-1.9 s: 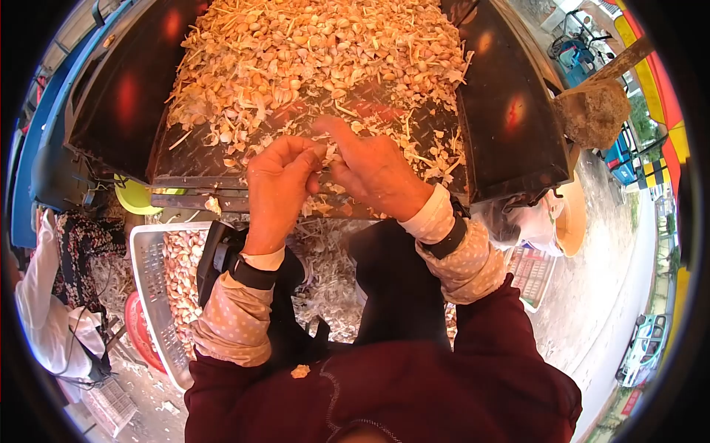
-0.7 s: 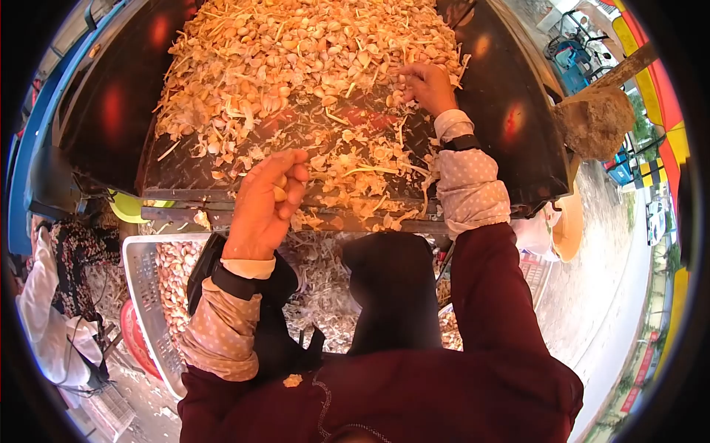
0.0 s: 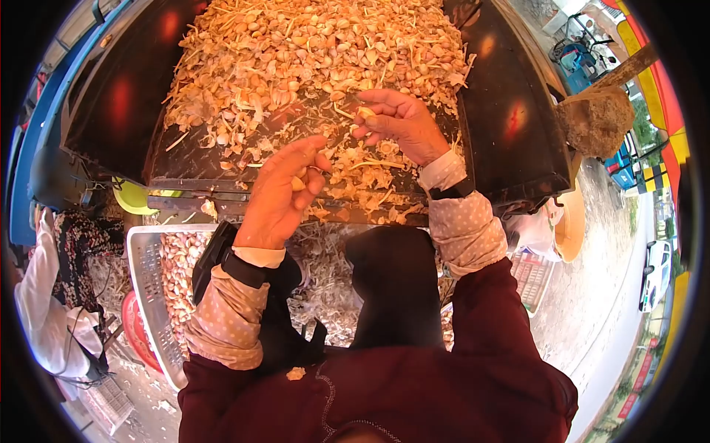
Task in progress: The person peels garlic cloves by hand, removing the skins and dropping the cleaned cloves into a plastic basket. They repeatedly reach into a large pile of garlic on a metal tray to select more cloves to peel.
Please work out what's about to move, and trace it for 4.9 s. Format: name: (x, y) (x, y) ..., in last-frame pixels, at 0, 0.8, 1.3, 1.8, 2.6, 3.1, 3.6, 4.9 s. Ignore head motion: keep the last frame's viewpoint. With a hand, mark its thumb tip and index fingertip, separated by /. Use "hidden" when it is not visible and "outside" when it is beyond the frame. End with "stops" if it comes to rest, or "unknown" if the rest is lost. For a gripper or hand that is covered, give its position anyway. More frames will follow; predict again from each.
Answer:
handful of garlic cloves: (297, 183) (288, 188) (293, 180) (292, 180) (260, 180) hidden hidden (264, 173)
yellowish garlic clove: (365, 113) (294, 176) hidden hidden hidden hidden hidden hidden
long pale garlic clove: hidden hidden hidden (334, 89) (295, 156) hidden hidden hidden
left hand: (310, 149)/(323, 141) (286, 148)/(299, 158) (297, 147)/(307, 147) (296, 147)/(305, 146) (295, 170)/(296, 140) outside outside (259, 143)/(269, 134)
right hand: (372, 114)/(360, 98) (340, 175)/(334, 171) (366, 83)/(366, 83) (338, 93)/(330, 88) (322, 148)/(301, 142) (451, 442)/outside (443, 397)/(453, 390) (315, 91)/(308, 87)

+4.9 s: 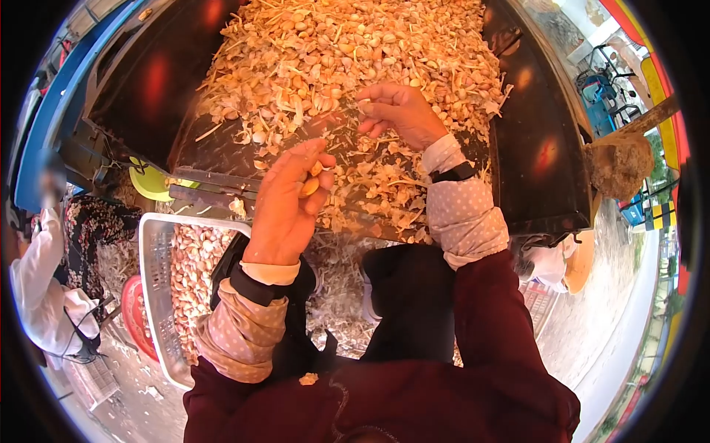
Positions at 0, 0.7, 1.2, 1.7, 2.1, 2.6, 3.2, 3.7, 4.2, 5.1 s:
handful of garlic cloves: (311, 182) (314, 182) (329, 208) (336, 237) (342, 264) (352, 305) (283, 309) hidden hidden hidden
garlic clove with loose skin: (364, 104) (327, 171) (349, 172) (409, 269) (402, 279) (394, 288) hidden hidden hidden hidden
left hand: (311, 151)/(319, 142) (346, 166)/(349, 158) (340, 171)/(357, 159) (388, 268)/(398, 234) outside/(443, 440) (390, 299)/(381, 274) (241, 262)/(301, 273) (159, 295)/(165, 282) (160, 308)/(161, 296) (292, 146)/(303, 148)
right hand: (367, 104)/(359, 99) (351, 176)/(344, 158) (368, 167)/(358, 159) (428, 256)/(415, 244) (508, 411)/(491, 407) (401, 300)/(398, 278) (476, 276)/(470, 270) (517, 296)/(517, 290) (530, 312)/(542, 303) (331, 107)/(331, 97)

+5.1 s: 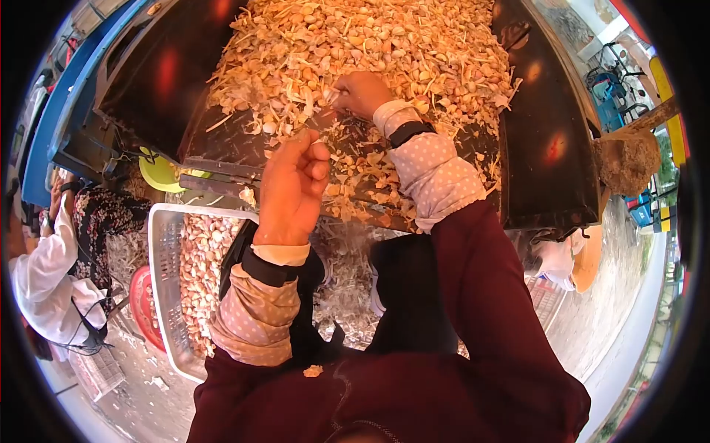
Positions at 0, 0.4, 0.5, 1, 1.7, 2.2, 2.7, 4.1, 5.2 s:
small garlic clove: (334, 95) (357, 102) (357, 104) hidden hidden hidden hidden hidden hidden
pale yellow garlic clove: hidden hidden hidden hidden hidden (422, 106) (394, 115) (342, 145) (335, 139)
left hand: (302, 135)/(313, 137) (315, 136)/(320, 136) (317, 137)/(322, 135) (325, 140)/(331, 137) (346, 156)/(352, 155) (325, 144)/(335, 144) (341, 146)/(349, 140) (339, 151)/(350, 136) (320, 130)/(344, 121)
right hand: (340, 98)/(341, 89) (360, 98)/(357, 97) (366, 96)/(358, 95) outside outside/(244, 425) (436, 92)/(431, 92) (395, 125)/(396, 114) (368, 143)/(361, 139) (331, 151)/(336, 128)

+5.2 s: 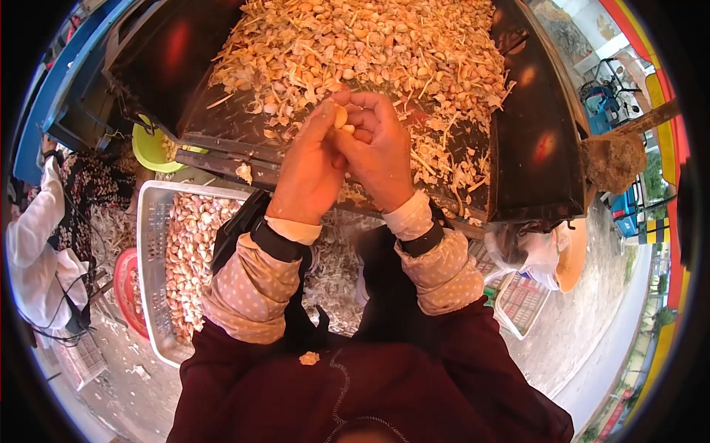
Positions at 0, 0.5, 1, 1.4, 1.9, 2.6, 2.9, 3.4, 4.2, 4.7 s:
pale yellow garlic clove: (341, 116) (348, 120) (355, 123) (359, 125) (358, 118) (391, 130) (402, 127) hidden hidden hidden
left hand: (328, 105)/(350, 100) (323, 121)/(338, 118) (360, 128)/(371, 122) (347, 122)/(356, 115) (353, 121)/(357, 113) (350, 122)/(360, 124) (341, 121)/(347, 122) (352, 132)/(357, 137) (318, 129)/(324, 121) (314, 122)/(317, 112)
right hand: (336, 125)/(342, 106) (333, 121)/(328, 118) (378, 83)/(375, 84) (389, 110)/(385, 108) (374, 114)/(365, 110) (370, 127)/(366, 122) (384, 127)/(373, 124) outside (337, 69)/(331, 62) (340, 102)/(345, 97)

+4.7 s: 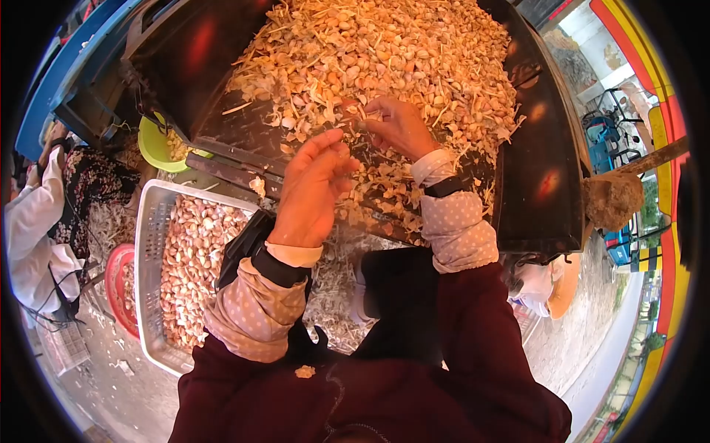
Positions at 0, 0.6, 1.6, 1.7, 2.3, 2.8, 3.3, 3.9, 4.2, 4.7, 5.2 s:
tan garlic clove: (357, 112) (372, 151) (360, 154) (359, 154) (355, 153) (357, 151) (365, 151) (355, 155) (348, 153) (364, 152) (379, 158)
left hand: (341, 147)/(343, 136) (367, 151)/(366, 131) (351, 148)/(362, 152) (351, 151)/(362, 158) (348, 150)/(359, 159) (352, 146)/(357, 151) (364, 149)/(374, 154) (366, 165)/(376, 158) (361, 159)/(369, 150) (365, 152)/(381, 151) (372, 153)/(381, 158)
right hand: (362, 127)/(366, 122) (396, 150)/(375, 138) (369, 164)/(375, 169) (368, 166)/(376, 170) (362, 160)/(364, 158) (373, 156)/(369, 151) (386, 153)/(386, 158) (396, 154)/(395, 159) (422, 166)/(418, 167) (579, 410)/(564, 426) (446, 151)/(425, 147)

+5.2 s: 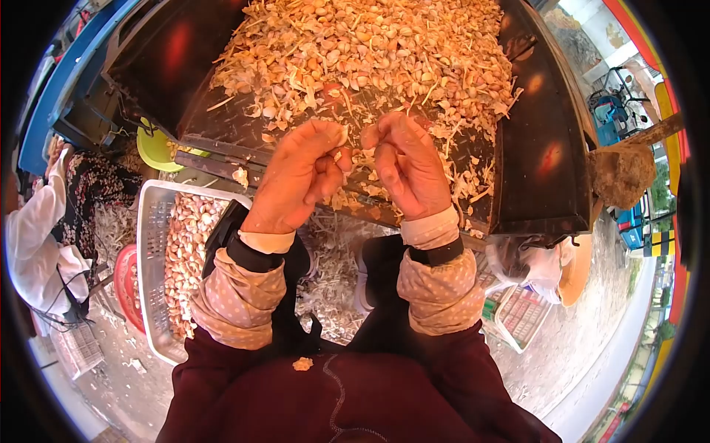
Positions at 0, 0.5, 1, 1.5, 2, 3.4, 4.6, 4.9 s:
tan garlic clove: (343, 134) (341, 142) (363, 149) hidden hidden hidden hidden hidden
brownish garlic clove: hidden hidden hidden hidden hidden hidden (371, 111) (337, 135)
left hand: (334, 129)/(346, 134) (335, 140)/(347, 138) (346, 152)/(361, 138) (384, 406)/(400, 396) outside (328, 169)/(338, 158) (343, 118)/(353, 119) (335, 117)/(352, 118)
right hand: (413, 119)/(390, 117) (349, 144)/(347, 140) (376, 135)/(371, 136) (489, 382)/(479, 388) outside (155, 317)/(139, 271) (374, 116)/(370, 107) (387, 94)/(383, 81)

